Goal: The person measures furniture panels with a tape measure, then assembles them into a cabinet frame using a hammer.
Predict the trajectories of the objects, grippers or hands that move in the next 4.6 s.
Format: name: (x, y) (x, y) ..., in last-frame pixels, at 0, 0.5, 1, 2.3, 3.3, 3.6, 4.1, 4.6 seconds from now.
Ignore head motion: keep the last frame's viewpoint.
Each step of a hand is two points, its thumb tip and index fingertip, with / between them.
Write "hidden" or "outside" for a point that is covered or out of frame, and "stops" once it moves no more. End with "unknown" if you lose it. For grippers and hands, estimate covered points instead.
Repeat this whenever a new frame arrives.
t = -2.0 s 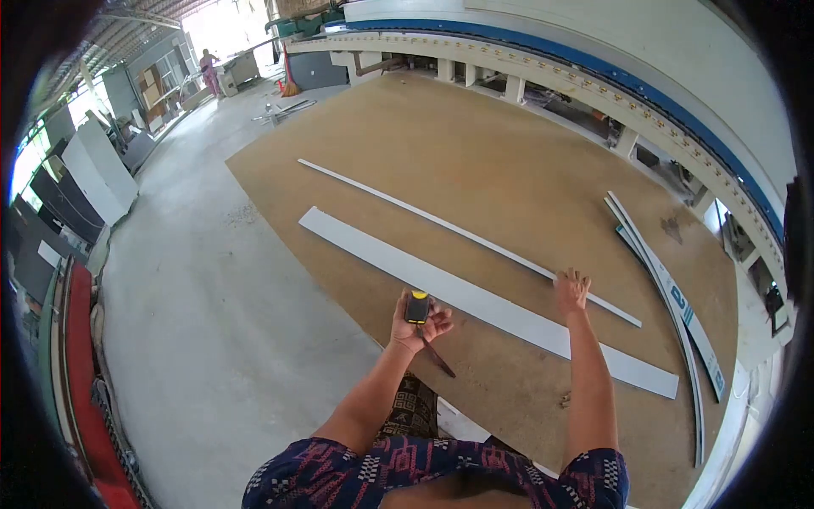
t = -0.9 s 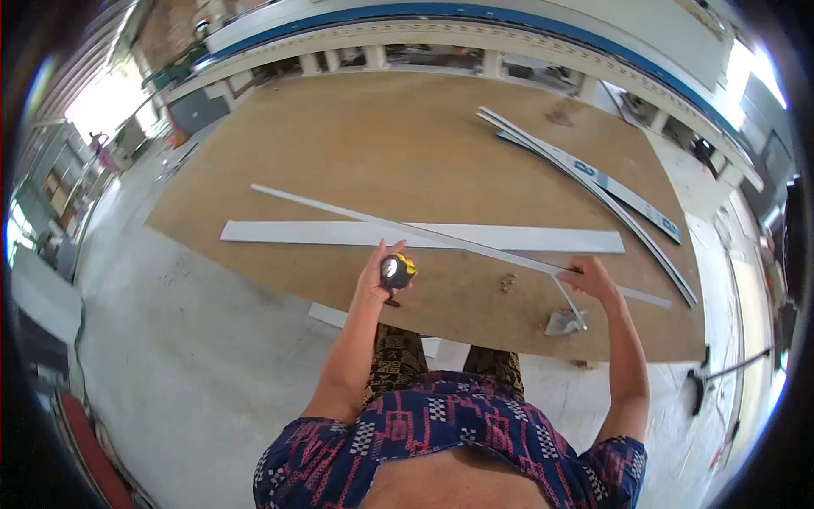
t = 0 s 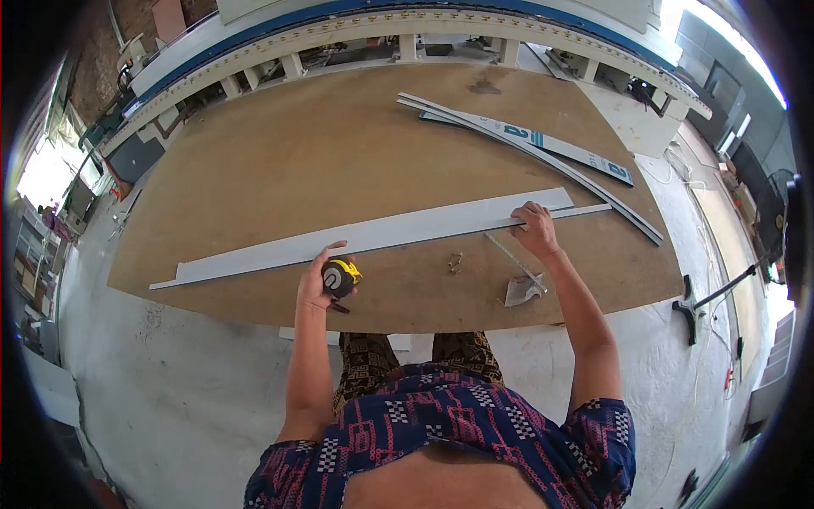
yellow and black tape measure: (340, 276) (321, 283) (323, 287) (328, 269) stops
long narrow white strip: (388, 246) (388, 248) (358, 259) (383, 251) (364, 255) stops
left hand: (324, 248)/(344, 245) (304, 259)/(323, 256) (307, 261)/(324, 270) (320, 244)/(332, 255) stops
right hand: (514, 231)/(515, 217) (542, 223)/(548, 207) (543, 240)/(554, 228) (568, 201)/(573, 201) (566, 202)/(574, 203) (562, 200)/(573, 203) (576, 207)/(580, 205) (573, 210)/(575, 206)

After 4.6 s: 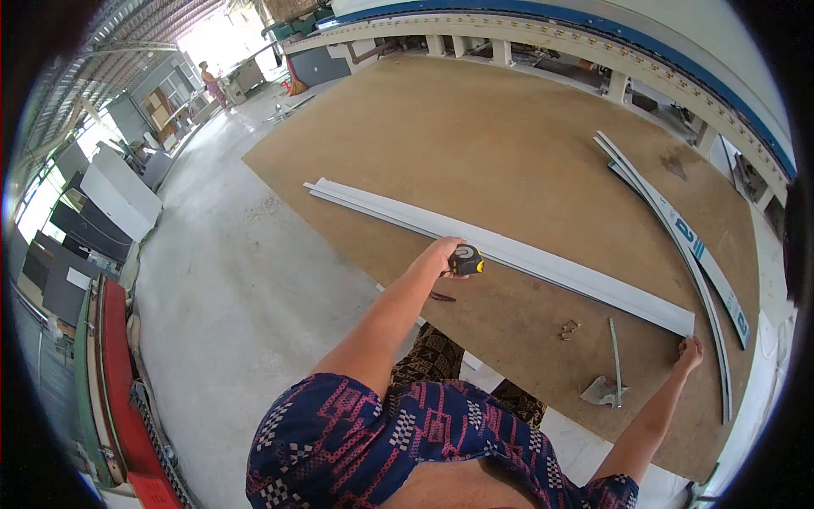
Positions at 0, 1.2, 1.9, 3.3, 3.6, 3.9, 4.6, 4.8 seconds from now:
yellow and black tape measure: (466, 261) (465, 266) (474, 271) (473, 286) (473, 289) (490, 283) (486, 260) (491, 256)
long narrow white strip: (500, 260) (501, 254) (521, 263) stops
left hand: (467, 241)/(472, 252) (465, 241)/(468, 251) (477, 253)/(480, 253) (480, 303)/(475, 277) (478, 302)/(477, 279) (489, 297)/(492, 273) (477, 274)/(483, 251) (480, 266)/(487, 245)
right hand: (689, 337)/(694, 334) (703, 318)/(700, 319) (492, 272)/(488, 274) (490, 281)/(486, 283) (489, 284)/(488, 288) (516, 278)/(515, 284) (687, 315)/(686, 318) (701, 325)/(699, 329)

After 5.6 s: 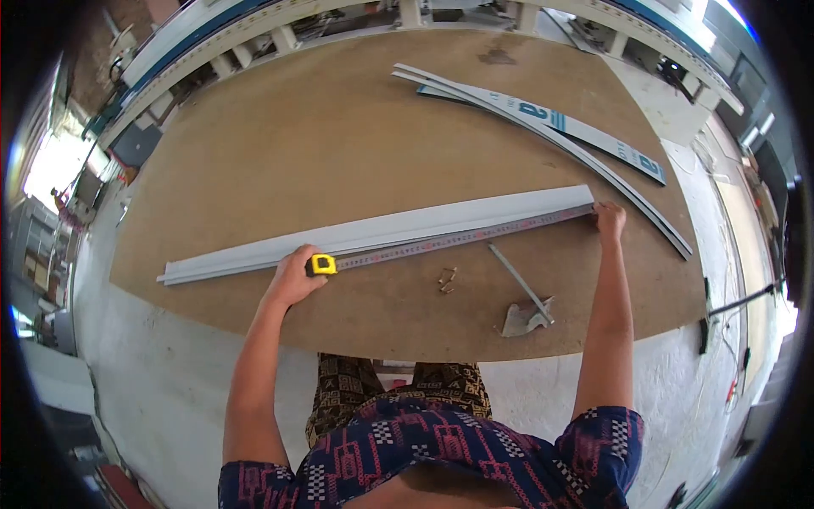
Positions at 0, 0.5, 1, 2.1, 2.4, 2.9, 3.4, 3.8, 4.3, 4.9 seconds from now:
yellow and black tape measure: (322, 265) (309, 257) (305, 252) (307, 247) (308, 250) (304, 248) (306, 249) (264, 261) (267, 303) (265, 305)
long narrow white strip: (379, 247) (379, 247) (379, 247) (379, 247) (379, 247) (379, 247) (379, 247) (379, 247) (379, 247) (346, 243)
wide long white panel: (382, 229) (382, 229) (382, 229) (382, 229) (382, 229) (382, 229) (382, 229) (382, 229) (382, 229) (349, 222)
left hand: (324, 279)/(318, 255) (309, 273)/(304, 246) (308, 270)/(304, 244) (310, 264)/(307, 236) (311, 264)/(307, 237) (310, 263)/(302, 237) (310, 265)/(300, 239) (265, 263)/(265, 250) (263, 297)/(264, 296) (263, 297)/(263, 297)
right hand: (595, 203)/(596, 207) (597, 203)/(598, 205) (597, 204)/(597, 207) (598, 199)/(598, 198) (573, 177)/(571, 175) (366, 217)/(367, 214) (327, 249)/(324, 244) (382, 244)/(378, 206) (404, 249)/(400, 208) (413, 244)/(406, 205)

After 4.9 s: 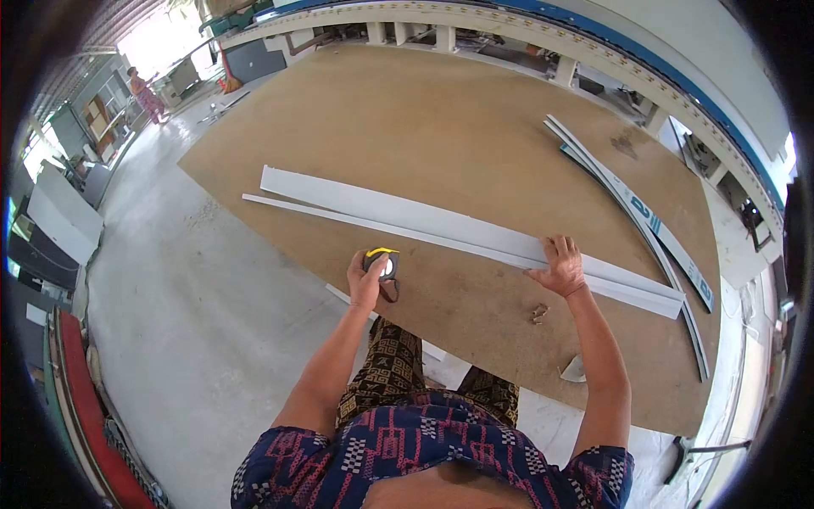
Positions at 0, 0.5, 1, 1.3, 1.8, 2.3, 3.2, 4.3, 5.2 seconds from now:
long narrow white strip: (460, 246) (543, 236) (571, 237) (574, 230) (559, 255) (592, 262) (585, 247) (580, 239) (582, 254)
wide long white panel: (468, 229) (556, 220) (596, 237) (600, 246) (600, 246) (600, 246) (600, 246) (589, 231) (599, 240)
right hand: (532, 272)/(544, 238) (603, 282)/(619, 258) (620, 294)/(627, 283) (626, 279)/(629, 280) (583, 280)/(587, 293) (606, 289)/(612, 295) (616, 314)/(631, 294) (638, 306)/(646, 297) (637, 322)/(657, 300)

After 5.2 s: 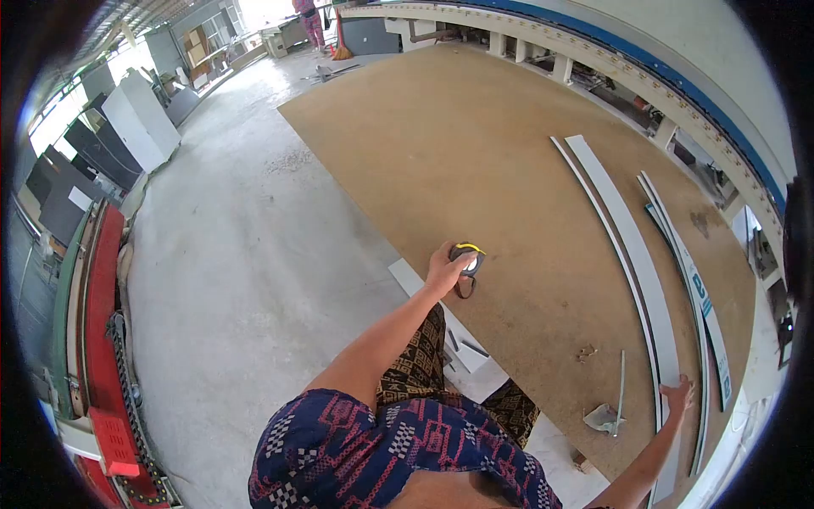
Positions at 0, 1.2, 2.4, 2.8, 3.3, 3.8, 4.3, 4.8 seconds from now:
yellow and black tape measure: (467, 260) (467, 259) (466, 258) (469, 259) (469, 258) (470, 259) (468, 260) (500, 259)
wide long white panel: (656, 303) (644, 310) (641, 318) stops
bundle of narrow white strips: (697, 307) (697, 307) (699, 311) (690, 321) (710, 299) (627, 312) (622, 316) (629, 344)
left hand: (473, 253)/(467, 251) (474, 253)/(468, 250) (471, 251)/(466, 251) (474, 251)/(469, 251) (474, 253)/(468, 252) (477, 253)/(469, 251) (472, 253)/(467, 252) (501, 233)/(510, 247)
right hand: (662, 393)/(685, 378) (650, 386)/(665, 376) (697, 342)/(710, 339) (687, 350)/(699, 344) (706, 342)/(722, 324) (628, 333)/(642, 313) (616, 334)/(632, 316) (662, 456)/(676, 456)

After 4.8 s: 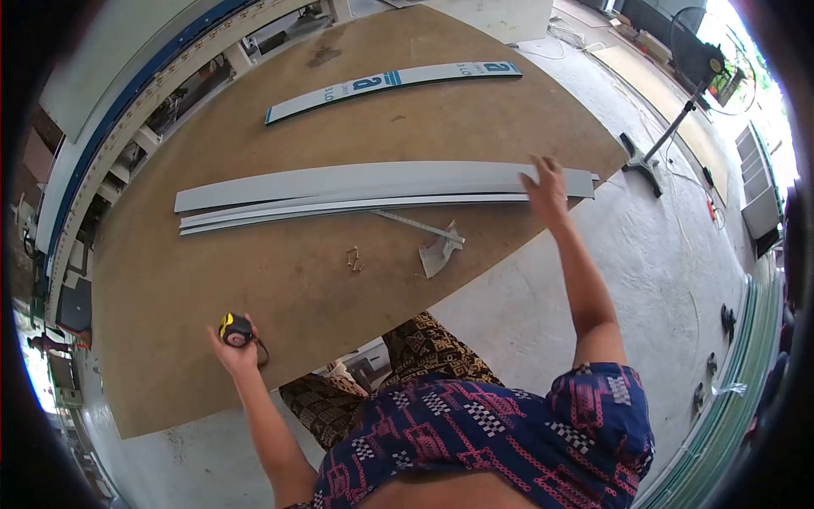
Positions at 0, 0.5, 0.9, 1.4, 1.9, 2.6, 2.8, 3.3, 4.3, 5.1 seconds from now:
yellow and black tape measure: (235, 331) (272, 247) (278, 231) (281, 223) (282, 222) (274, 227) (274, 228) (276, 229) (277, 237) (300, 263)
bundle of narrow white strips: (362, 204) (361, 204) (344, 208) (336, 204) (339, 205) (368, 208) (368, 209) (351, 207) (330, 209) (328, 230)
left hand: (210, 325)/(227, 316) (260, 229)/(272, 228) (264, 217)/(275, 217) (263, 210)/(271, 212) (266, 206)/(271, 210) (261, 210)/(271, 213) (261, 209)/(270, 212) (260, 212)/(269, 213) (252, 216)/(272, 220) (273, 235)/(292, 224)
right hand: (524, 175)/(534, 155) (550, 194)/(562, 183) (553, 186)/(557, 186) (542, 197)/(543, 199) (540, 197)/(544, 200) (553, 195)/(547, 194) (550, 197)/(545, 195) (534, 199)/(537, 192) (567, 194)/(567, 184) (581, 225)/(577, 224)

